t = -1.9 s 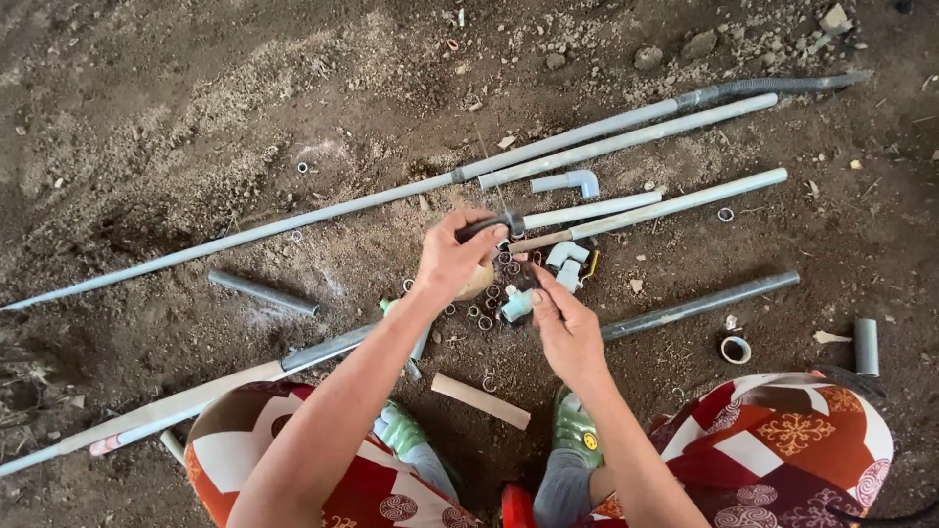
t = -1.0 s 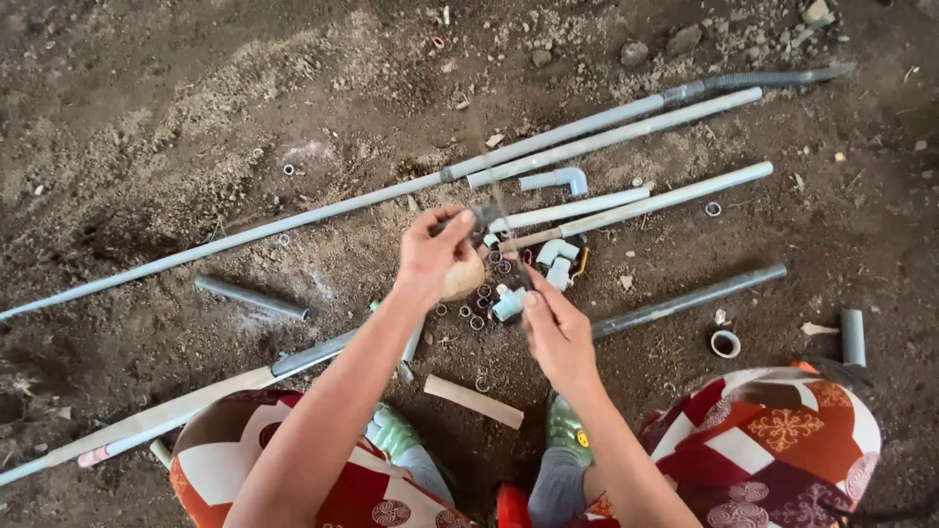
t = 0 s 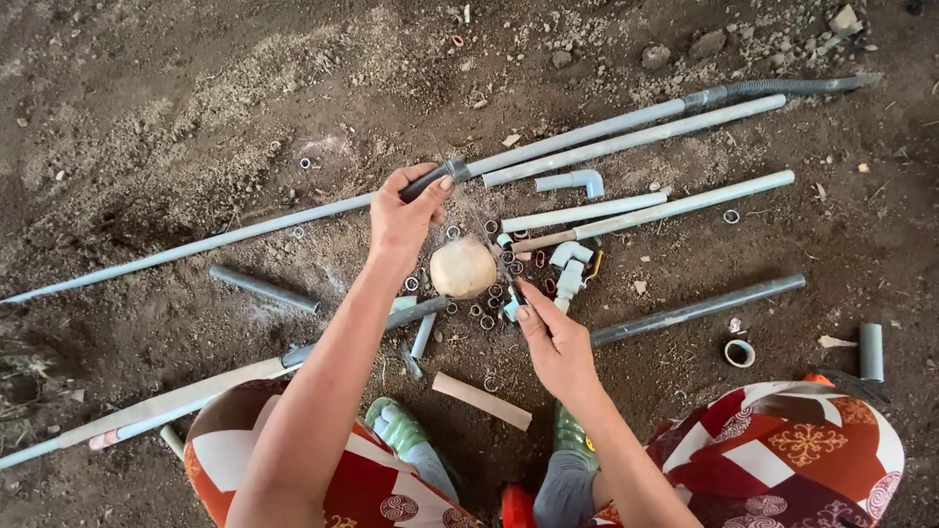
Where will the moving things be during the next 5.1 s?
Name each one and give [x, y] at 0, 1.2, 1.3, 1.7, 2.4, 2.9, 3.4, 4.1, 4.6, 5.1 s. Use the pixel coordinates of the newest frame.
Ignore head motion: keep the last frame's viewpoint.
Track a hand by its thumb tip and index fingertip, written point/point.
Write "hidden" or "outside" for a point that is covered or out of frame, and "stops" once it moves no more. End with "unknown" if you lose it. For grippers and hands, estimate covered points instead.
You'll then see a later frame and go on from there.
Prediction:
short dark gray pipe piece: [434, 179] [474, 212] [475, 206] [483, 213] [463, 200] [434, 180] [471, 206] [428, 178] [440, 181] [487, 224]
hacksaw blade with black grip: [490, 235] [501, 218] [501, 216] [511, 215] [501, 228] [490, 235] [505, 229] [487, 238] [496, 236] [513, 233]
left hand: [452, 178]/[436, 170] [498, 216]/[479, 201] [498, 213]/[479, 198] [497, 213]/[483, 202] [479, 196]/[467, 187] [447, 177]/[435, 167] [493, 212]/[476, 194] [441, 175]/[430, 165] [457, 184]/[439, 168] [496, 228]/[486, 212]
right hand: [525, 310]/[519, 282] [535, 301]/[531, 274] [534, 300]/[528, 271] [542, 298]/[539, 271] [532, 303]/[523, 278] [522, 312]/[515, 287] [534, 304]/[527, 279] [521, 315]/[514, 287] [529, 314]/[521, 282] [545, 303]/[536, 277]

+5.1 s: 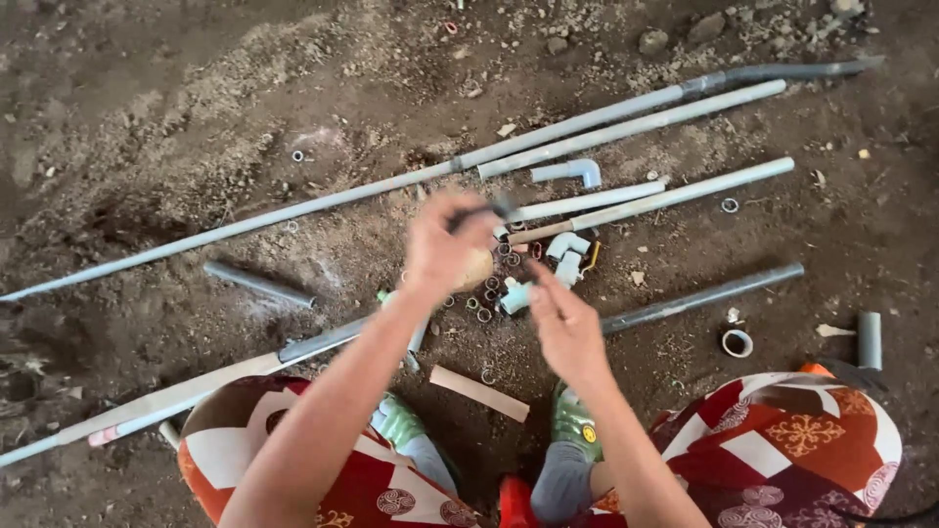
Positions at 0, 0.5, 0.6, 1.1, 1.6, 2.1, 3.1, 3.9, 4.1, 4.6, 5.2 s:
short dark gray pipe piece: [480, 214] [489, 214] [483, 209] [439, 182] [432, 181] [431, 180] [481, 207] [493, 221] [488, 232] [459, 257] [465, 261]
hacksaw blade with black grip: [506, 223] [507, 206] [508, 211] [491, 226] [481, 232] [482, 232] [504, 200] [510, 199] [504, 226] [481, 268] [479, 264]
left hand: [489, 218]/[478, 202] [492, 218]/[485, 200] [483, 211]/[482, 199] [445, 185]/[435, 168] [448, 179]/[433, 164] [447, 176]/[434, 164] [496, 212]/[482, 194] [502, 222]/[488, 209] [502, 235]/[486, 222] [464, 259]/[454, 249] [458, 263]/[452, 262]
right hand: [540, 293]/[530, 267] [541, 287]/[536, 261] [541, 290]/[536, 264] [527, 300]/[522, 271] [517, 304]/[513, 274] [519, 304]/[515, 276] [535, 292]/[531, 265] [540, 284]/[532, 265] [523, 280]/[518, 270] [499, 295]/[500, 291] [499, 292]/[498, 287]

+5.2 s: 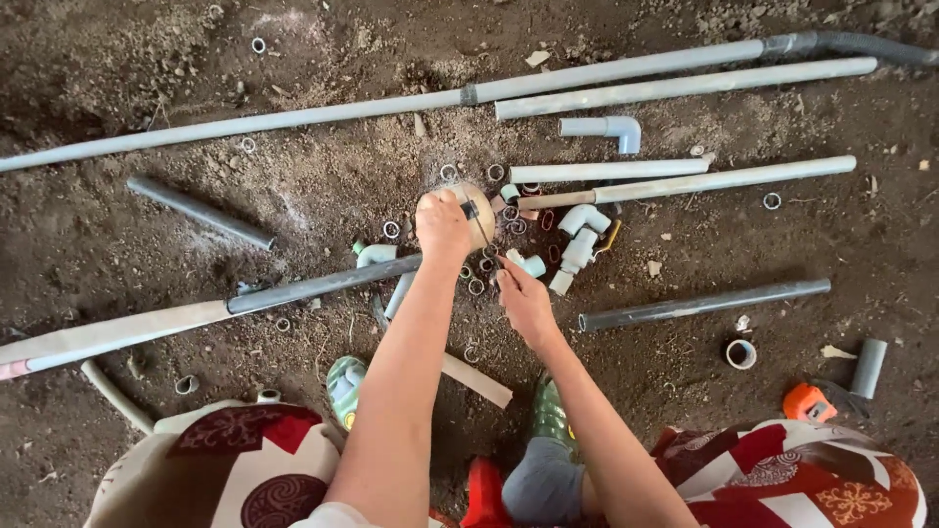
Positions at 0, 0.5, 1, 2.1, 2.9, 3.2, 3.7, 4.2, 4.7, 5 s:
short dark gray pipe piece: [461, 211] [463, 215] [468, 215] [473, 218] [477, 222] [476, 215] [475, 207] [435, 212] [447, 210] [433, 208]
hacksaw blade with black grip: [483, 232] [479, 237] [480, 228] [473, 217] [476, 218] [476, 212] [482, 221] [477, 194] [443, 192] [444, 199]
left hand: [452, 213]/[444, 210] [452, 223]/[443, 213] [455, 220]/[447, 211] [461, 224]/[449, 214] [462, 226]/[447, 218] [471, 225]/[448, 213] [467, 218]/[447, 210] [450, 226]/[430, 223] [464, 229]/[438, 226] [454, 220]/[429, 213]
right hand: [504, 272]/[501, 261] [508, 283]/[506, 273] [505, 281]/[505, 270] [489, 253]/[492, 237] [489, 257]/[494, 242] [486, 251]/[494, 236] [496, 269]/[505, 252] [485, 236]/[495, 226] [470, 270]/[481, 245] [472, 274]/[485, 246]

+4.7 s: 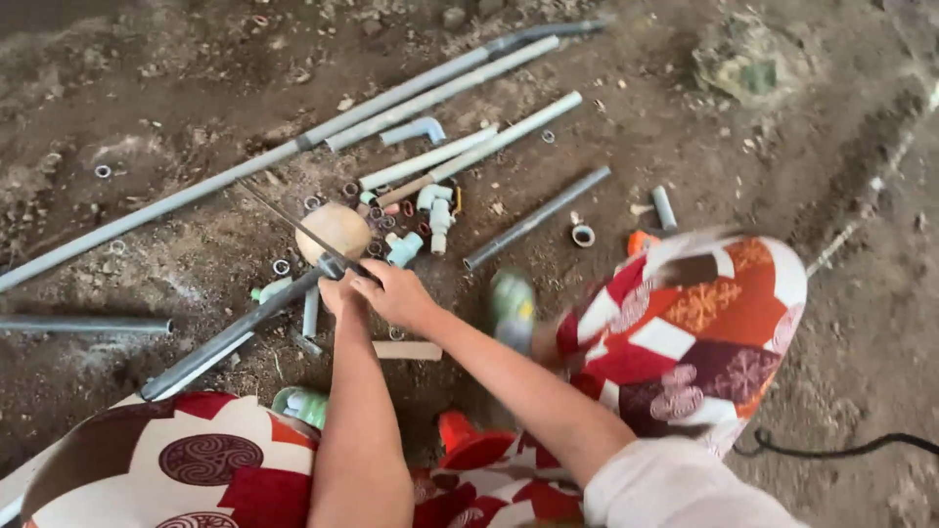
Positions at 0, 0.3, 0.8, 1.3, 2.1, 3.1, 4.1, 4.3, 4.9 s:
short dark gray pipe piece: [330, 268] [316, 272] [307, 269] [310, 281] [343, 279] [329, 260] stops
hacksaw blade with black grip: [301, 227] [301, 228] [316, 237] [341, 250] [409, 274] [363, 268] [357, 271] [341, 257] [346, 262]
left hand: [352, 276]/[329, 286] [339, 272]/[316, 279] [325, 262]/[319, 276] [319, 270]/[324, 284] [350, 282]/[333, 282] [319, 264]/[316, 275] [296, 264]/[306, 267] stops
right hand: [352, 279]/[357, 263] [351, 277]/[358, 258] [358, 278]/[366, 258] [364, 288]/[377, 270] [422, 311]/[435, 288] [410, 306]/[407, 300] [391, 304]/[392, 295] [368, 278]/[369, 271] [386, 292]/[386, 287]

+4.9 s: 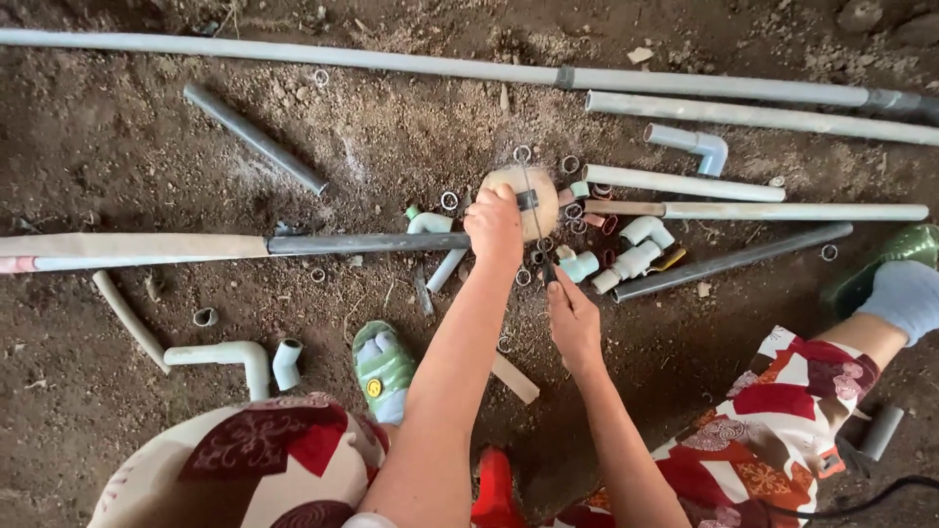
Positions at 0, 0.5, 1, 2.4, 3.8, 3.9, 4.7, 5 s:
right hand: [557, 286]/[554, 272] [556, 291]/[555, 276] [545, 252]/[547, 239] [546, 257]/[546, 242] [543, 261]/[546, 245] [544, 266]/[547, 248] [551, 285]/[554, 266] [544, 266]/[547, 247]

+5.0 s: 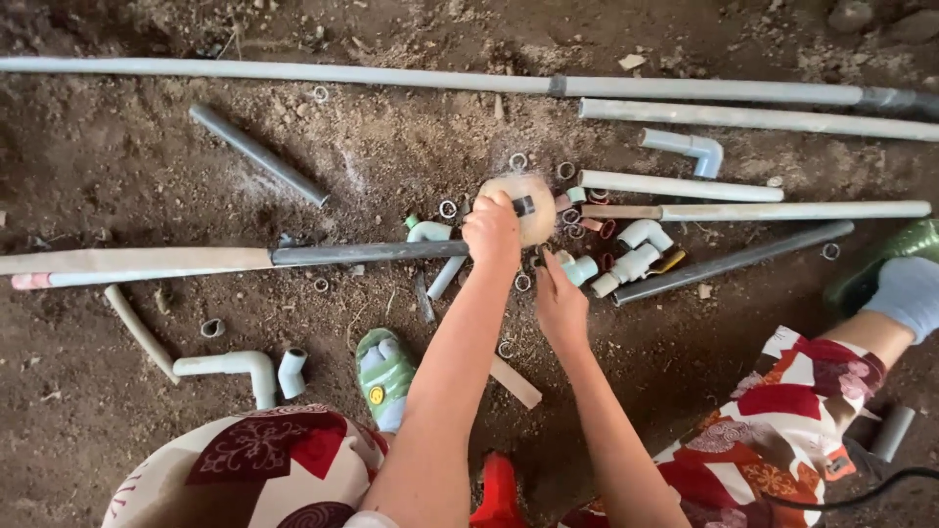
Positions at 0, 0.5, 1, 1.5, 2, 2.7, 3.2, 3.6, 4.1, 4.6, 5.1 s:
hacksaw blade with black grip: [531, 220] [531, 216] [531, 216] [531, 218] [557, 222] [540, 248] [542, 242] [544, 243] stops
right hand: [542, 272]/[546, 253] [543, 263]/[544, 244] [545, 269]/[546, 247] [538, 267]/[543, 242] [576, 294]/[568, 275] [560, 309]/[556, 292] [563, 306]/[559, 292] stops

